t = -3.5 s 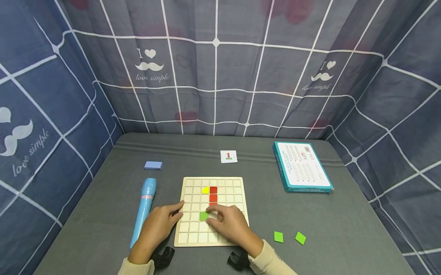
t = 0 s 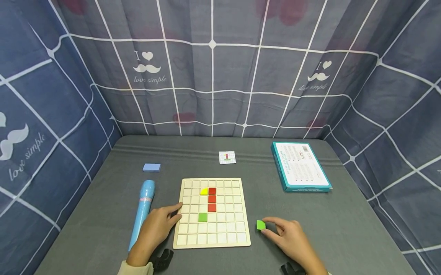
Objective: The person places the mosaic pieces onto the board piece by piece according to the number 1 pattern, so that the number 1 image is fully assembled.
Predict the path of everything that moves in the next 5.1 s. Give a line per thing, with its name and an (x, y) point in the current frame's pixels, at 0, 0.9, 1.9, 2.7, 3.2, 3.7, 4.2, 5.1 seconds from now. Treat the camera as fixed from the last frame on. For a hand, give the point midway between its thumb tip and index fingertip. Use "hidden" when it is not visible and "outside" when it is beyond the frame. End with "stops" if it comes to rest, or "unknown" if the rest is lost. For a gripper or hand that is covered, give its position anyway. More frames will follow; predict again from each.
green square mosaic tile: (260, 225) (230, 224) (213, 218) stops
right hand: (260, 230) (228, 228) (210, 223) (211, 219) (214, 218) (245, 218) (287, 227) (300, 242)

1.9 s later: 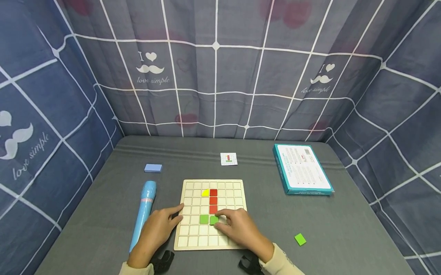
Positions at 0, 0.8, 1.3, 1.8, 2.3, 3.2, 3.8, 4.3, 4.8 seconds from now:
green square mosaic tile: (300, 239) (300, 239) (300, 239) (300, 239) (300, 239) (300, 238) (300, 238) (294, 236) (283, 233)
right hand: (212, 224) (212, 221) (216, 220) (247, 220) (289, 230) (302, 245) (302, 246) (295, 243) (283, 239)

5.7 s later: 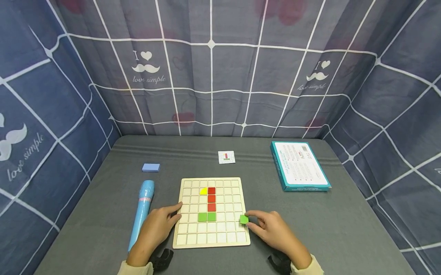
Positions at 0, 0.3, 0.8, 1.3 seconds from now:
green square mosaic tile: (244, 220) (231, 219) (222, 217) (221, 216)
right hand: (243, 223) (230, 222) (221, 220) (220, 219)

